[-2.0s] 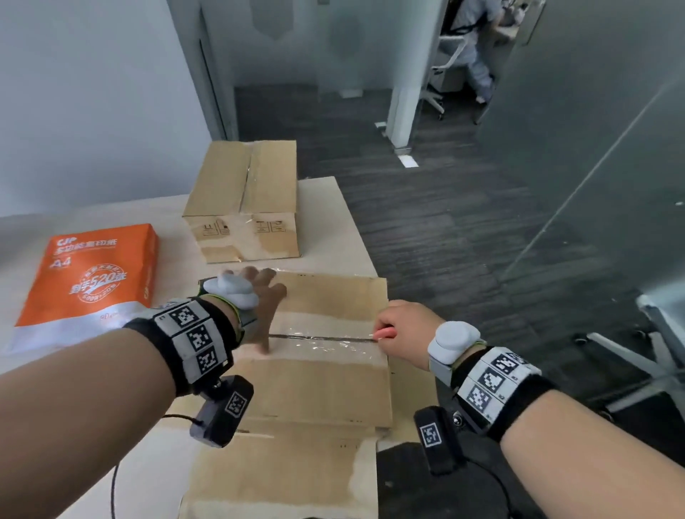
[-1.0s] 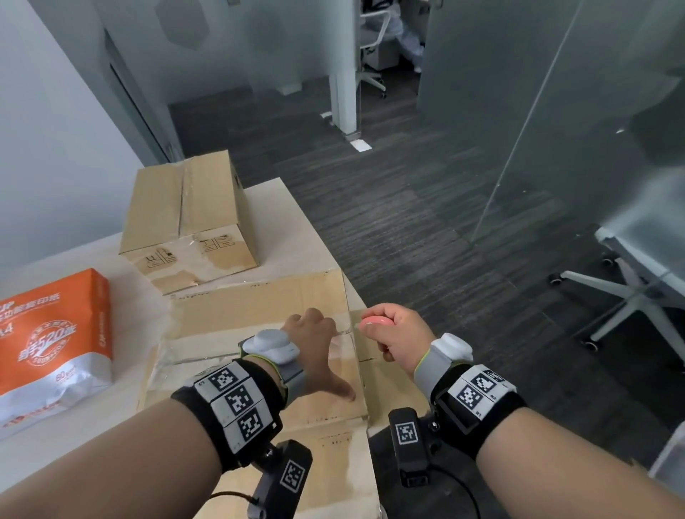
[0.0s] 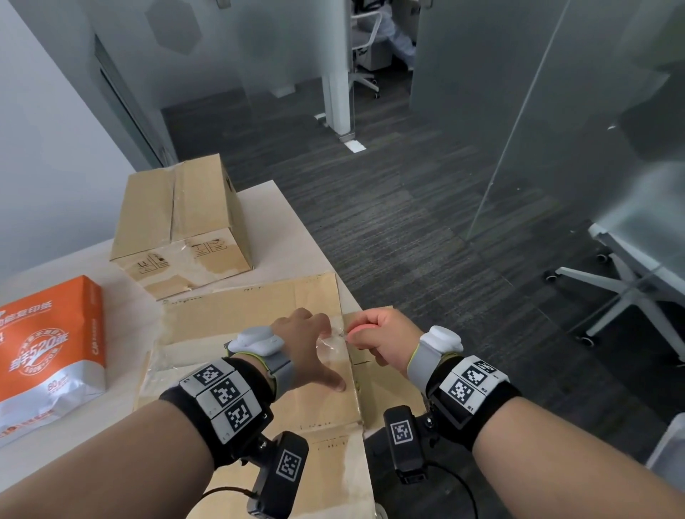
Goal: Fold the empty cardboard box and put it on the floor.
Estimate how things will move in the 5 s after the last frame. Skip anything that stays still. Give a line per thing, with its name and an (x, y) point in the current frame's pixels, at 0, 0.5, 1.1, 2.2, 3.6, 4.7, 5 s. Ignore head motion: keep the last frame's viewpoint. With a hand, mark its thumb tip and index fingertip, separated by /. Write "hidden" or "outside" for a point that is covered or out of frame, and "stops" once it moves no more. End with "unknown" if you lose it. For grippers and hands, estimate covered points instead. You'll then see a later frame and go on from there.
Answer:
small pink utility knife: (362, 330) (374, 332) (373, 318) (355, 311) (184, 335) (130, 357) (135, 358)
left hand: (348, 388)/(329, 337) (307, 340)/(327, 334) (320, 333)/(335, 285) (309, 329)/(331, 295) (176, 329)/(209, 329) (134, 359)/(143, 352) (142, 364)/(147, 358)
right hand: (351, 336)/(344, 333) (367, 336)/(365, 332) (363, 319)/(363, 316) (351, 313)/(343, 310) (169, 327)/(193, 325) (134, 427)/(176, 375) (138, 422)/(174, 390)

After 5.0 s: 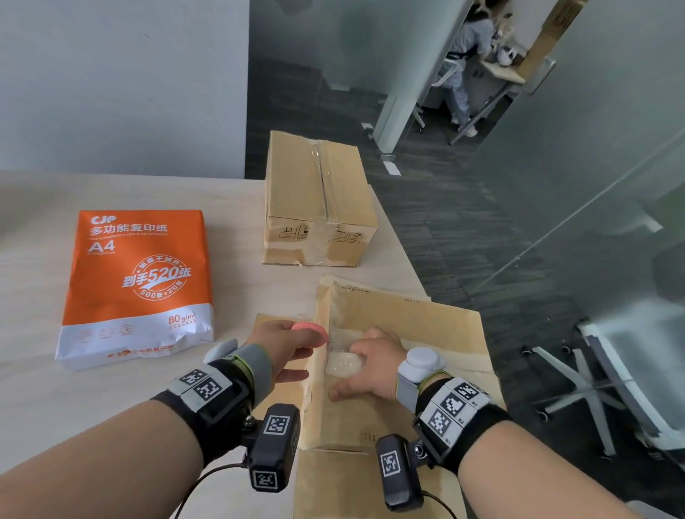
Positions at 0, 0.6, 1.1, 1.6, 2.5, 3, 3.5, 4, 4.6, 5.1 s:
small pink utility knife: (309, 330) (316, 339) (317, 346) (315, 350) (295, 336) (305, 326) (316, 326) (316, 345) (212, 372) (205, 378)
left hand: (323, 339)/(314, 332) (329, 346)/(316, 341) (325, 351)/(313, 346) (317, 357)/(314, 354) (303, 337)/(298, 338) (307, 323)/(304, 324) (322, 327)/(313, 330) (321, 346)/(312, 345) (224, 368)/(209, 379) (218, 374)/(203, 367)
right hand: (327, 397)/(356, 376) (328, 395)/(346, 371) (328, 395)/(347, 372) (327, 395)/(346, 372) (340, 367)/(334, 301) (333, 350)/(326, 293) (333, 345)/(329, 292) (333, 349)/(328, 297) (342, 347)/(333, 303) (348, 347)/(334, 314)

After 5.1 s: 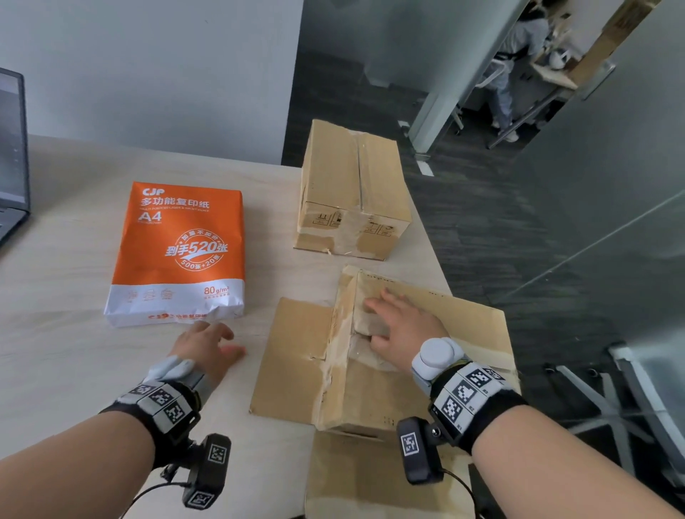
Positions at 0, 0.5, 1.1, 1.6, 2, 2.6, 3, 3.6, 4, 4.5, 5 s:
empty cardboard box with loose flaps: (405, 369) (411, 379) (453, 412) (449, 418) (453, 402) (485, 380) (503, 403) (577, 438) outside (504, 341) (504, 341)
left hand: (247, 346)/(233, 338) (396, 393)/(392, 334) (439, 401)/(425, 371) (488, 497)/(441, 435) (413, 437)/(441, 396) (465, 347)/(443, 314) (500, 329)/(472, 316) (546, 348)/(534, 339) outside (606, 381)/(587, 374) (538, 378)/(524, 380)
right hand: (374, 335)/(363, 302) (442, 317)/(440, 300) (541, 401)/(536, 409) (495, 444)/(467, 405) (498, 430)/(503, 423) (620, 401)/(591, 380) (637, 422)/(619, 399) outside outside outside (621, 444)/(612, 452)

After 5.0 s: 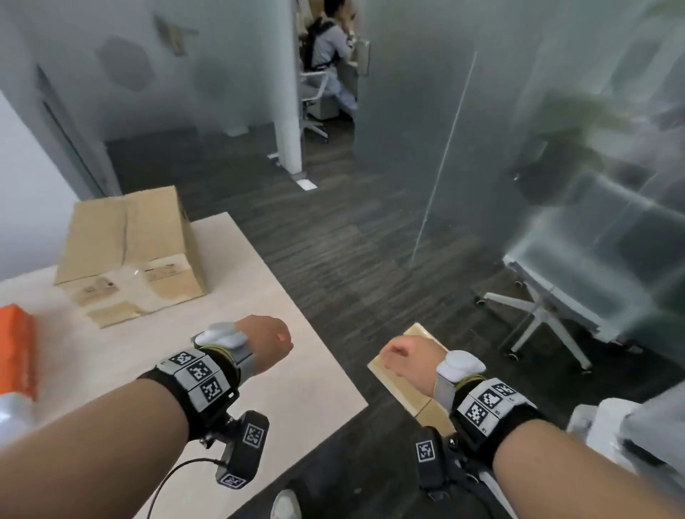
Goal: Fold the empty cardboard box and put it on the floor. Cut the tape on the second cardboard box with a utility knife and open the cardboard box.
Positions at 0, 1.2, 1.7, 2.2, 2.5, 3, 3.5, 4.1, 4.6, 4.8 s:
taped cardboard box: (131, 254) (131, 254) (110, 249) (83, 302) (55, 337) (117, 340) (111, 358) (113, 384) (117, 384) (110, 382)
small pink utility knife: hidden outside outside outside outside (21, 319) (22, 332) outside outside outside
left hand: (288, 337)/(288, 344) (22, 473)/(11, 480) (14, 448)/outside outside/(7, 366) (76, 318)/(87, 337) (70, 322)/(56, 297) (75, 329)/(55, 299) (67, 337)/(71, 340) (81, 345)/(74, 349) (77, 343)/(71, 352)
right hand: (384, 354)/(383, 364) (79, 376)/(81, 365) (101, 302)/(98, 260) (76, 357)/(84, 331) (65, 330)/(68, 327) (105, 318)/(106, 326) (111, 328)/(122, 338) (68, 321)/(72, 328) (56, 324)/(65, 329) (59, 324)/(67, 329)

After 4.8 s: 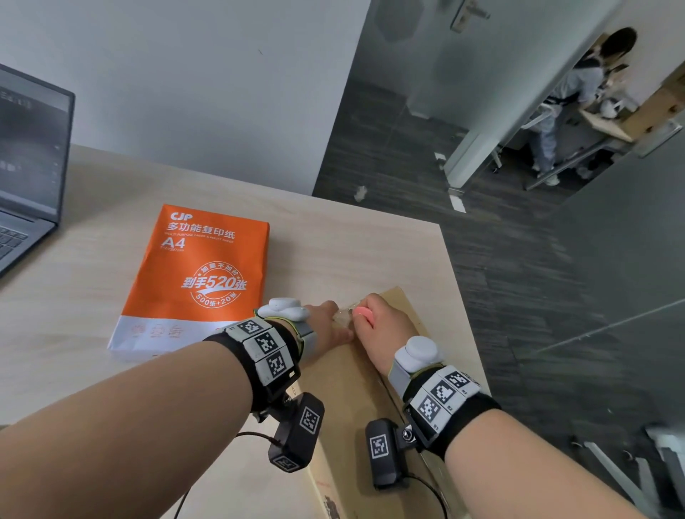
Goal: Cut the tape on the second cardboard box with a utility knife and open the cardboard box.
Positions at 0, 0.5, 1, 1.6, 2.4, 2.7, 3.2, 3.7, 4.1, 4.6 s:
taped cardboard box: (375, 401) (375, 403) (383, 417) (391, 423) (398, 435) (392, 429) (387, 431) (396, 434) (399, 435) (423, 463)
small pink utility knife: (363, 315) (361, 319) (383, 359) (421, 398) (397, 371) (390, 358) (389, 369) (422, 414) (456, 466) outside
left hand: (353, 333)/(328, 325) (348, 329)/(328, 318) (346, 329)/(327, 312) (348, 336)/(331, 311) (356, 367)/(364, 341) (347, 358)/(356, 352) (353, 358)/(356, 356) (385, 394)/(360, 358) (384, 395)/(377, 360) outside/(445, 455)
right hand: (359, 312)/(360, 319) (360, 317)/(365, 324) (383, 355)/(389, 365) (414, 397)/(416, 400) (390, 369)/(388, 364) (382, 357)/(378, 350) (385, 371)/(382, 370) (419, 420)/(412, 418) (455, 468)/(444, 467) outside

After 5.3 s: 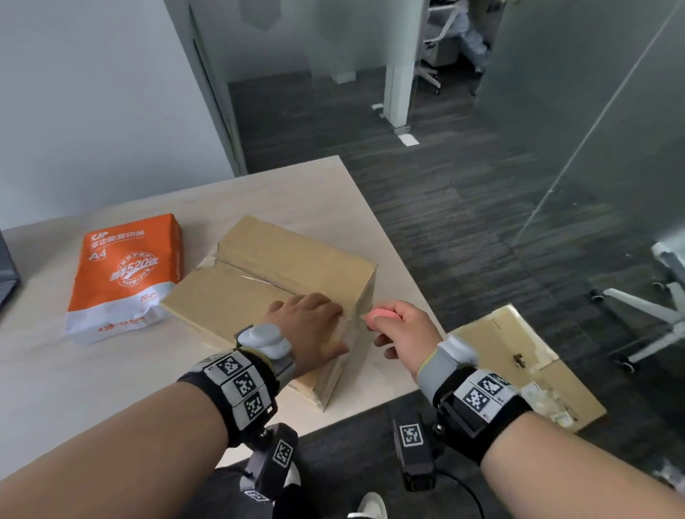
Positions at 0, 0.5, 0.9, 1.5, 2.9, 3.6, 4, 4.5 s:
small pink utility knife: (381, 317) (366, 320) (366, 322) (358, 335) (369, 309) (377, 315) (344, 297) (230, 298)
left hand: (351, 342)/(343, 305) (346, 358)/(335, 316) (353, 359)/(339, 317) (348, 360)/(340, 315) (327, 325)/(331, 310) (299, 308)/(304, 306) (236, 299)/(200, 281) (221, 278)/(245, 310)
right hand: (369, 318)/(369, 313) (356, 315)/(354, 313) (357, 319)/(352, 320) (356, 337)/(351, 338) (364, 307)/(363, 307) (376, 312)/(375, 316) (341, 290)/(342, 288) (218, 292)/(230, 291)

